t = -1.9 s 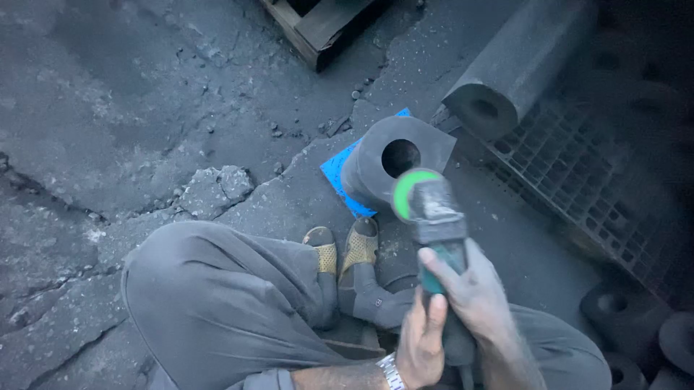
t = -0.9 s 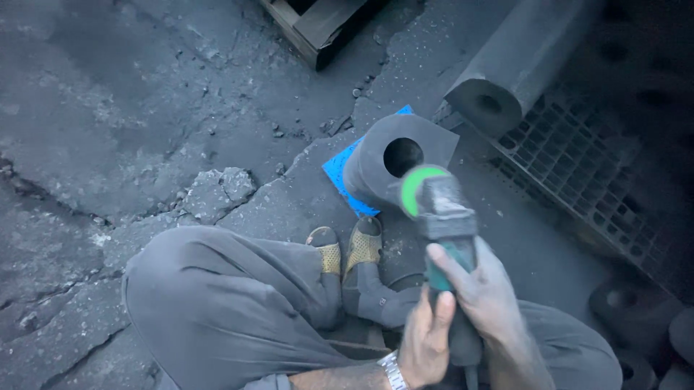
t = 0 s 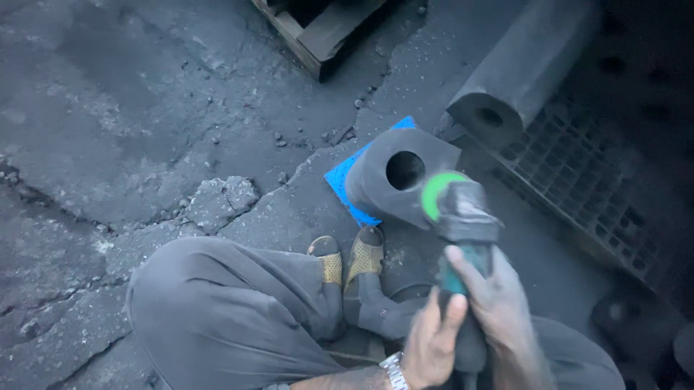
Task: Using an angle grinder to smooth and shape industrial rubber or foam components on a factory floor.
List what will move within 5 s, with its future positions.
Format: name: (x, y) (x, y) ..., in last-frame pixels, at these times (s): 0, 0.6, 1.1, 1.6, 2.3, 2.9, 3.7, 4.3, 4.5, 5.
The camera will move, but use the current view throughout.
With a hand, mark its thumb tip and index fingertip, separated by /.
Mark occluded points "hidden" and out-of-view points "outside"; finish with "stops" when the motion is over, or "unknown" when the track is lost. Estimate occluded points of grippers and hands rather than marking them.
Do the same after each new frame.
angle grinder with green disc: (466, 260) (510, 274) (491, 268) (482, 275) (484, 269) (470, 266) (476, 260) (517, 265) (495, 277) (459, 264)
left hand: (457, 298)/(457, 282) (498, 319)/(464, 297) (487, 329)/(483, 294) (480, 317)/(473, 283) (473, 320)/(461, 290) (465, 312)/(461, 286) (462, 331)/(462, 300) (497, 308)/(481, 294) (492, 324)/(479, 290) (463, 306)/(458, 274)
right hand: (454, 253)/(454, 254) (507, 270)/(497, 268) (479, 267)/(486, 259) (463, 272)/(472, 263) (463, 267)/(472, 256) (453, 267)/(461, 255) (458, 259)/(465, 249) (512, 256)/(506, 251) (502, 272)/(488, 259) (454, 261)/(451, 248)

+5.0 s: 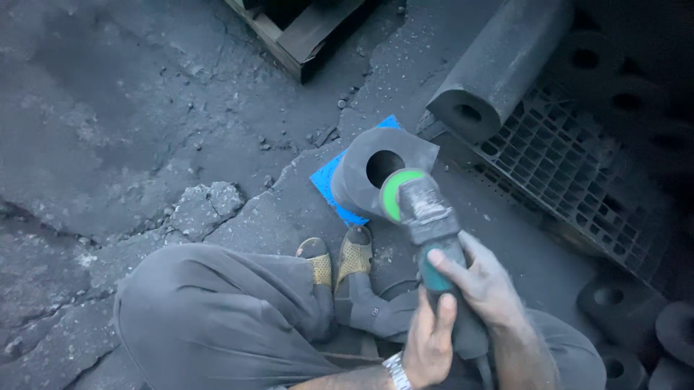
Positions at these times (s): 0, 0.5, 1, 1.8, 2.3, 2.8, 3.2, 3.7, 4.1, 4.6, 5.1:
angle grinder with green disc: (440, 258) (436, 261) (435, 252) (420, 257) (427, 265) (439, 267) (453, 271) (437, 274) (421, 266) (440, 275) (439, 264)
left hand: (446, 299)/(440, 268) (443, 301)/(441, 266) (435, 294)/(431, 260) (416, 298)/(424, 272) (423, 304)/(424, 275) (426, 316)/(420, 288) (441, 308)/(440, 287) (432, 312)/(428, 287) (417, 308)/(422, 277) (433, 316)/(429, 282) (430, 311)/(433, 283)
right hand: (435, 255)/(432, 242) (428, 259)/(428, 240) (427, 251)/(427, 237) (412, 257)/(415, 242) (420, 263)/(420, 253) (433, 265)/(432, 258) (451, 264)/(445, 261) (436, 270)/(431, 263) (412, 263)/(416, 257) (437, 272)/(433, 266) (433, 261)/(431, 253)

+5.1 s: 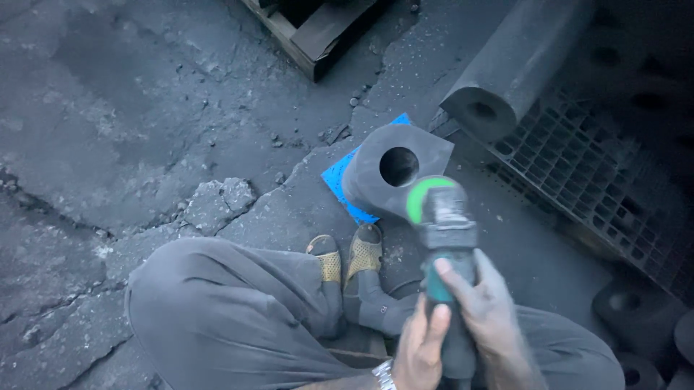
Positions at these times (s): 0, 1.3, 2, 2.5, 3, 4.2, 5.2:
angle grinder with green disc: (449, 269) (532, 299) (531, 308) (531, 314) (530, 316) (345, 201) (380, 199)
D-shaped dark rubber block with hole: (393, 171) (393, 171) (393, 171) (398, 173) (411, 206) (399, 181) (399, 181)
left hand: (438, 315)/(442, 288) (456, 257)/(440, 203) (465, 273)/(479, 242) (414, 234)/(406, 188) (395, 167)/(366, 175) (332, 212)/(348, 223) (367, 207)/(381, 229)
right hand: (442, 265)/(441, 257) (557, 290)/(532, 281) (557, 297)/(524, 285) (559, 306)/(524, 292) (553, 313)/(524, 291) (340, 188)/(343, 190) (375, 183)/(370, 191)

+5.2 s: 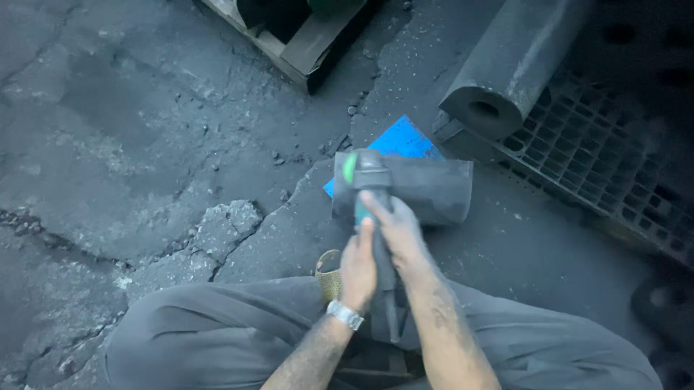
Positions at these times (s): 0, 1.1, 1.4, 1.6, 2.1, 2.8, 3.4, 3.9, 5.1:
angle grinder with green disc: (373, 211) (387, 197) (362, 192) (360, 190) (457, 208) (439, 207) (482, 212) (626, 313) (618, 322)
D-shaped dark rubber block with hole: (404, 190) (404, 190) (404, 190) (404, 190) (404, 190) (404, 190) (404, 190) (382, 194) (428, 193)
left hand: (360, 222)/(380, 241) (383, 212)/(385, 218) (363, 213)/(365, 208) (356, 207)/(370, 213) (455, 222)/(441, 233) (434, 222)/(421, 230) (470, 221)/(457, 226) (455, 215)/(455, 201) (446, 211)/(422, 181)
right hand: (365, 196)/(363, 204) (386, 189)/(381, 195) (353, 183)/(355, 188) (353, 184)/(354, 189) (466, 200)/(451, 202) (440, 198)/(426, 203) (497, 203)/(476, 206) (662, 315)/(616, 291) (657, 323)/(605, 295)

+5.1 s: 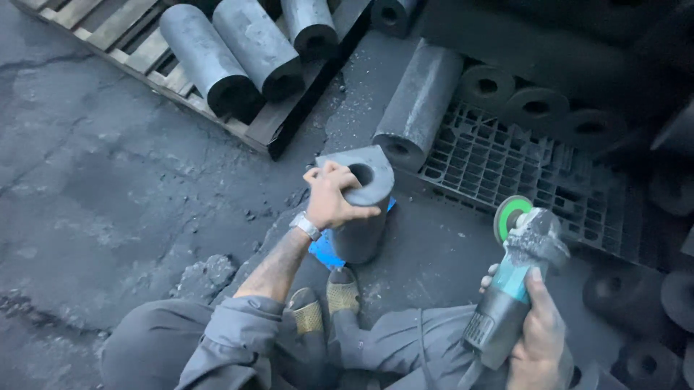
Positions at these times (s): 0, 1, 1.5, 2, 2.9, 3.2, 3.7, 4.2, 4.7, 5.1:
angle grinder with green disc: (515, 280) (509, 280) (502, 284) (476, 283) (410, 279) (401, 280) (396, 283) (399, 279) (387, 271) (355, 257)
D-shaped dark rubber block with hole: (357, 198) (350, 209) (358, 214) (343, 200) stops
left hand: (373, 211)/(353, 191) (336, 243)/(345, 216) (373, 257)/(356, 215) (352, 241)/(351, 208) (399, 318)/(404, 308) (394, 321)/(405, 311) (387, 327)/(400, 307) (388, 326)/(399, 307) (372, 306)/(394, 299) (349, 295)/(377, 289)
right hand: (536, 272)/(506, 262) (526, 265)/(500, 261) (518, 272)/(494, 266) (490, 275)/(468, 261) (408, 287)/(399, 274) (393, 289)/(390, 275) (387, 293)/(385, 277) (391, 283)/(388, 271) (378, 277)/(376, 265) (347, 267)/(349, 251)

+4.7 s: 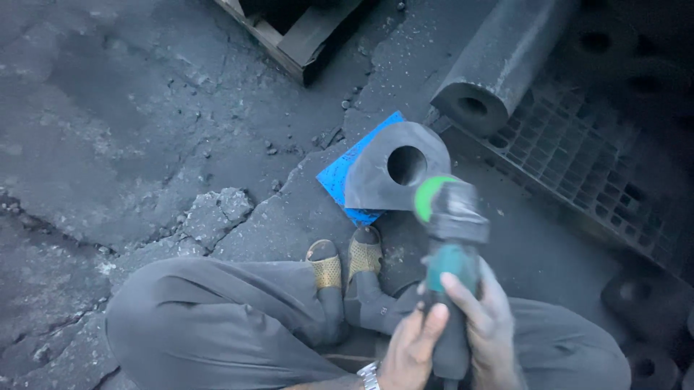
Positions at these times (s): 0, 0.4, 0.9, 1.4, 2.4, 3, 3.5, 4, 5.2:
angle grinder with green disc: (452, 269) (418, 247) (416, 244) (423, 264) (411, 238) (422, 246) (432, 263) (444, 270) (428, 266)
left hand: (432, 306)/(447, 295) (411, 293)/(433, 283) (407, 287)/(431, 275) (412, 317)/(426, 295) (404, 283)/(426, 274) (407, 304)/(416, 281) (420, 325)/(419, 298) (425, 330)/(426, 310) (426, 334)/(424, 317)
right hand: (448, 278)/(439, 258) (413, 260)/(410, 237) (410, 255)/(406, 236) (416, 281)/(415, 250) (404, 251)/(404, 224) (413, 261)/(409, 242) (424, 277)/(420, 256) (436, 281)/(432, 259) (423, 283)/(417, 259)

